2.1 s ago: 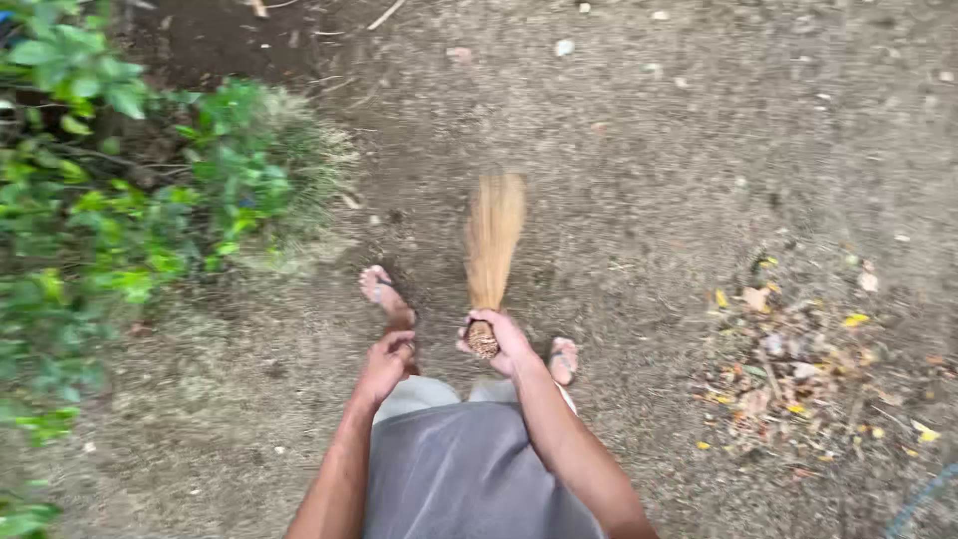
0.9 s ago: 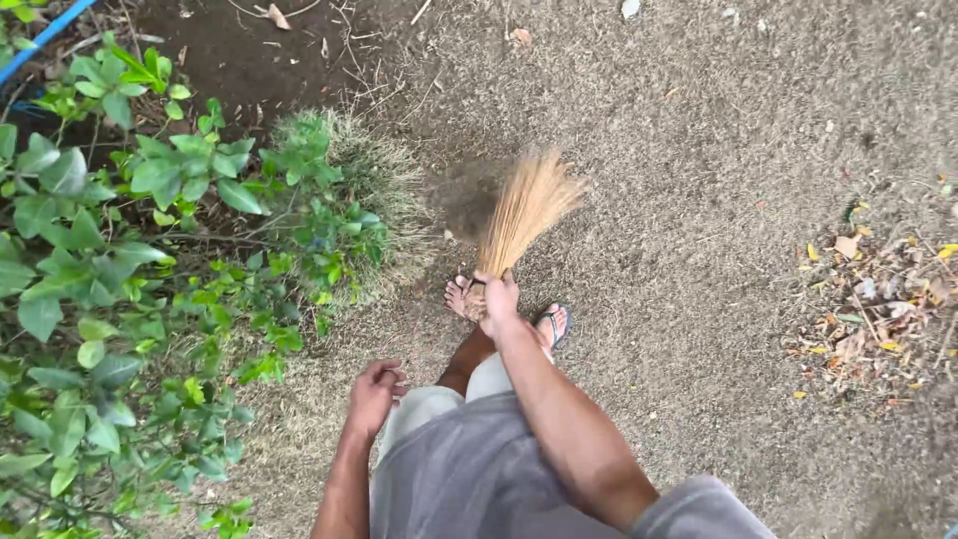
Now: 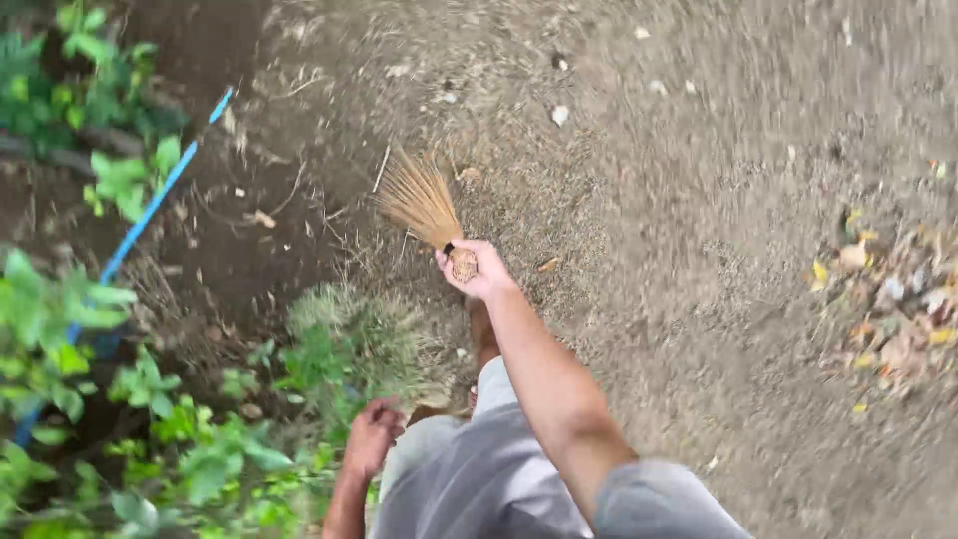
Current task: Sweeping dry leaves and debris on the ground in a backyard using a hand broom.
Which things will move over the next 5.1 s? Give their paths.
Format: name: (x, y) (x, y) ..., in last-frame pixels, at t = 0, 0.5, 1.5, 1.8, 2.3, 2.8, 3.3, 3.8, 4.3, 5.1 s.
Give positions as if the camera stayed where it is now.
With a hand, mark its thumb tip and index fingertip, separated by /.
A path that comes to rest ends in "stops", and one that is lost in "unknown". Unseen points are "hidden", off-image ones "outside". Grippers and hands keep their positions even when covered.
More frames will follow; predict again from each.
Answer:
straw hand broom: (428, 213) (628, 243) (659, 117) (536, 40) (673, 74) (792, 147) (753, 35) outside outside outside
left hand: (391, 411)/(398, 399) (394, 285)/(406, 279) (435, 114)/(444, 118) (374, 59)/(384, 69) (424, 19)/(431, 32) outside/(527, 12) outside outside outside outside
right hand: (455, 240)/(443, 240) (593, 278)/(586, 282) (560, 155)/(603, 167) (538, 70)/(525, 78) (646, 89)/(638, 94) (740, 151)/(740, 156) (700, 44)/(691, 54) outside outside outside

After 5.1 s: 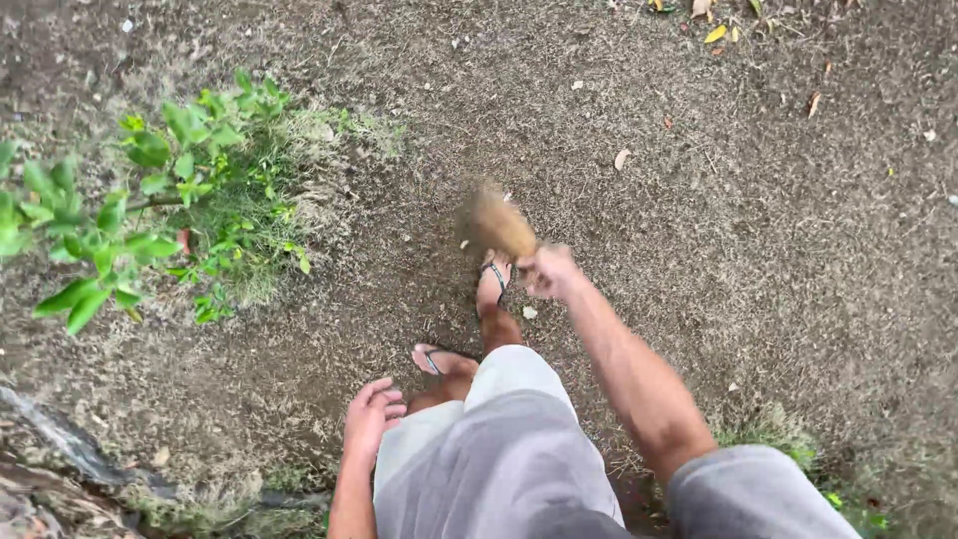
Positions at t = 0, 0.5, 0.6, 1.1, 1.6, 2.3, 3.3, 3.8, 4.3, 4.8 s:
straw hand broom: (507, 231) (602, 295) (591, 306) (609, 217) (672, 46) outside outside outside (842, 52) outside
pile of dry leaves and twigs: (726, 12) (726, 12) (726, 12) (726, 12) (726, 12) (726, 12) (726, 12) (726, 12) (726, 12) outside
left hand: (381, 395)/(390, 382) (385, 277)/(397, 268) (393, 234)/(405, 228) (370, 104)/(390, 107) (357, 37)/(378, 41) outside outside outside outside outside
right hand: (521, 262)/(522, 254) (562, 300)/(560, 303) (567, 281)/(562, 285) (568, 226)/(562, 227) (605, 83)/(609, 88) outside outside outside (782, 51)/(772, 79) outside

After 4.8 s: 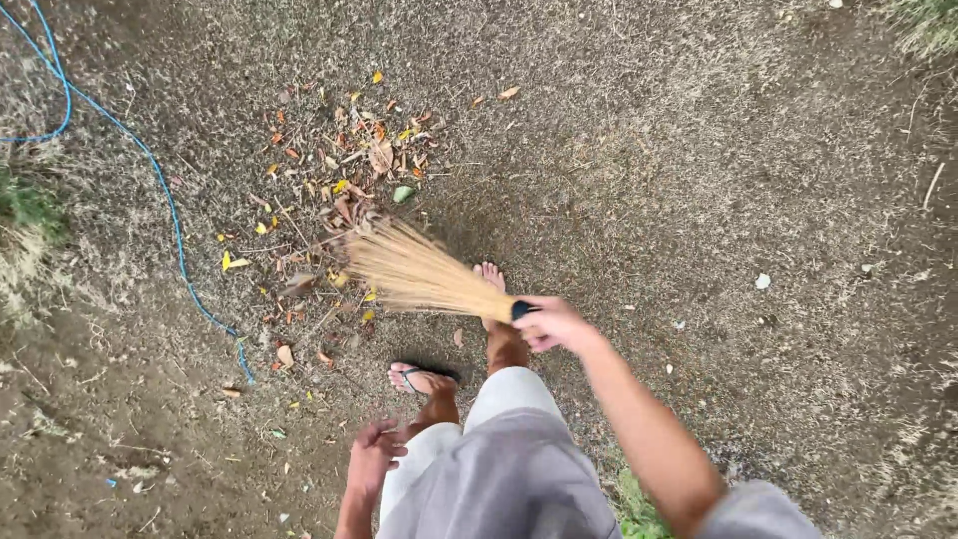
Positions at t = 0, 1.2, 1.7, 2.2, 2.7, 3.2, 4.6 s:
straw hand broom: (434, 280) (362, 358) (293, 409) (353, 412) (307, 415) (476, 245) (340, 111)
pile of dry leaves and twigs: (337, 210) (270, 299) (264, 297) (268, 315) (265, 306) (267, 284) (267, 284)
left hand: (386, 439)/(397, 424) (315, 526)/(327, 504) (320, 507)/(332, 488) (321, 516)/(334, 497) (315, 516)/(328, 497) (337, 403)/(348, 389) (335, 355)/(342, 338)
right hand: (519, 326)/(509, 301) (431, 427)/(439, 391) (383, 457)/(388, 420) (386, 462)/(392, 459) (347, 461)/(353, 447) (516, 325)/(526, 296) (413, 155)/(413, 140)

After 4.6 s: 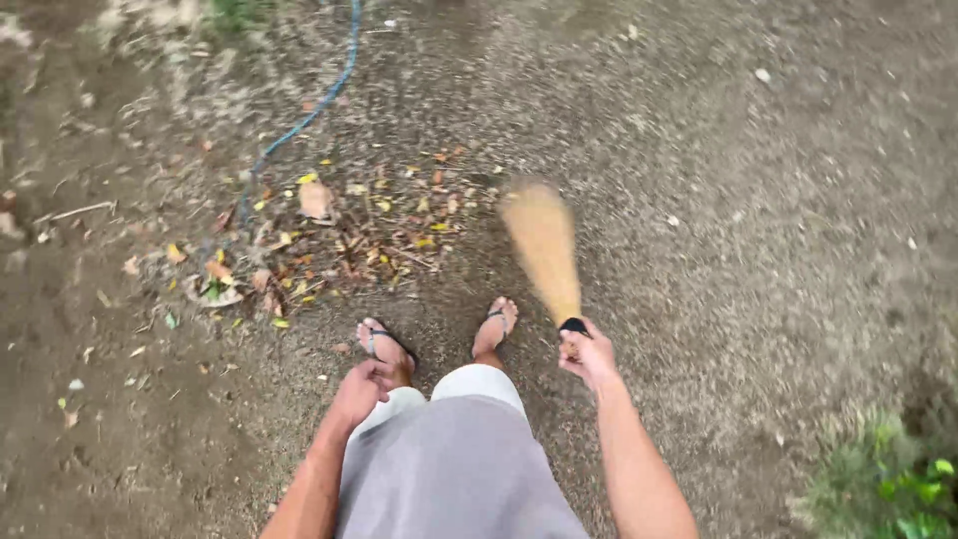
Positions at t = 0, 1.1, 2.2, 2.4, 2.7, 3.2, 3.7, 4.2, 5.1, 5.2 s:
straw hand broom: (548, 258) (296, 263) (185, 319) (303, 265) (558, 219) (565, 133) (469, 97) (446, 151) (221, 230) (261, 214)
pile of dry leaves and twigs: (329, 237) (205, 260) (163, 258) (169, 267) (228, 242) (228, 242) (228, 242) (228, 242) (188, 268) (181, 270)
left hand: (375, 385)/(388, 375) (267, 401)/(281, 387) (266, 436)/(280, 419) (290, 402)/(306, 389) (318, 355)/(335, 340) (380, 302)/(392, 286) (355, 319)/(366, 301) (316, 336)/(332, 318) (246, 365)/(262, 348) (245, 364)/(260, 349)
right hand: (564, 333)/(568, 320) (387, 349)/(396, 322) (302, 362)/(304, 341) (394, 335)/(399, 315) (544, 269)/(555, 265) (573, 198)/(585, 189) (491, 172)/(495, 164) (478, 219)/(484, 207) (323, 275)/(329, 262) (346, 274)/(354, 258)

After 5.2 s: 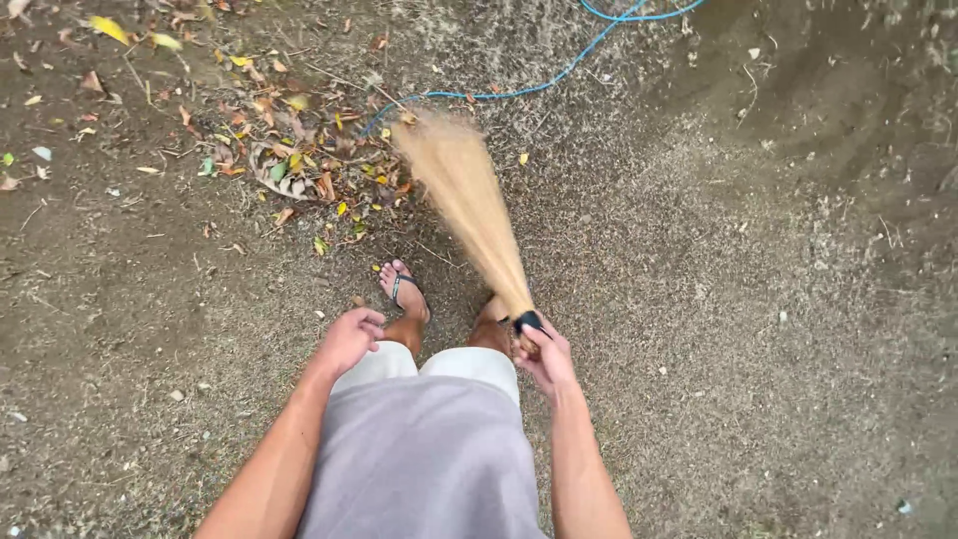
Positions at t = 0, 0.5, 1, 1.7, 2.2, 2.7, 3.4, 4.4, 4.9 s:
straw hand broom: (472, 213) (369, 194) (528, 195) (551, 96) (473, 100) (327, 109) (471, 185) (495, 326) (410, 297)
pile of dry leaves and twigs: (287, 147) (262, 145) (275, 129) (275, 129) (275, 129) (245, 125) (256, 120) (256, 120) (259, 145)
left hand: (367, 331)/(381, 321) (343, 340)/(361, 324) (365, 319)/(377, 307) (409, 260)/(422, 249) (392, 266)/(408, 250) (303, 285)/(324, 268) (202, 328)/(231, 312) (237, 377)/(267, 361) (237, 409)/(265, 388)
right hand: (523, 329)/(525, 310) (465, 302)/(466, 279) (532, 249)/(533, 244) (621, 191)/(625, 174) (544, 186)/(549, 167) (408, 193)/(413, 173) (463, 254)/(469, 248) (456, 382)/(463, 374) (410, 390)/(421, 371)

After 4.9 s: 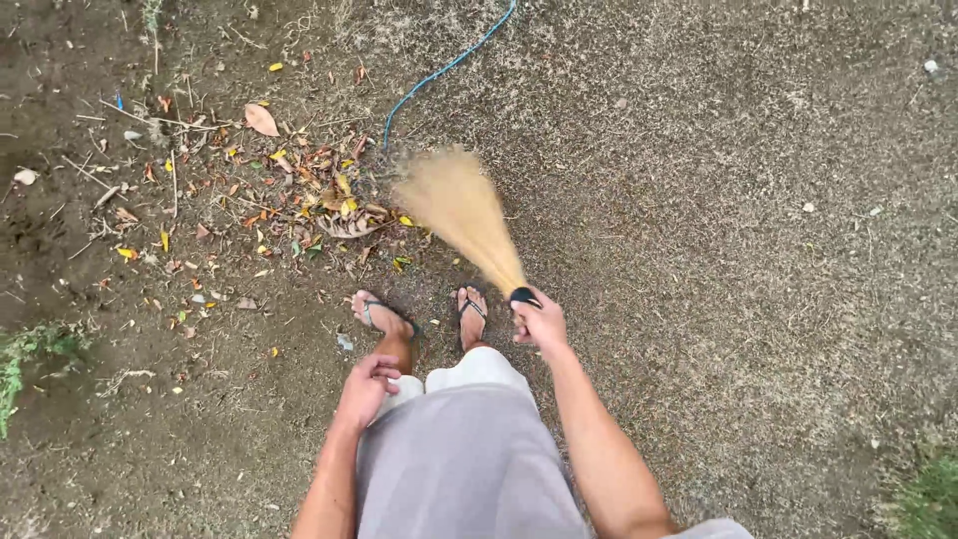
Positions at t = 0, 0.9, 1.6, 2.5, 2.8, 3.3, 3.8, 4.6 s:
straw hand broom: (470, 225) (440, 275) (224, 255) (433, 395) (340, 385) (224, 326) (251, 391) (175, 296)
pile of dry leaves and twigs: (307, 192) (239, 188) (201, 188) (230, 236) (230, 236) (193, 225) (163, 232) (130, 225)
left hand: (381, 383)/(396, 361) (294, 392)/(314, 373) (249, 405)/(270, 386) (278, 477)/(294, 458) (223, 484)/(241, 468) (99, 492)/(125, 471) (132, 488)/(152, 470) (105, 465)/(128, 449)
right hand: (514, 305)/(517, 288) (422, 321)/(431, 315) (277, 333)/(288, 314) (432, 466)/(439, 465) (344, 439)/(344, 440) (229, 381)/(238, 378) (239, 399)/(239, 406) (207, 373)/(224, 360)

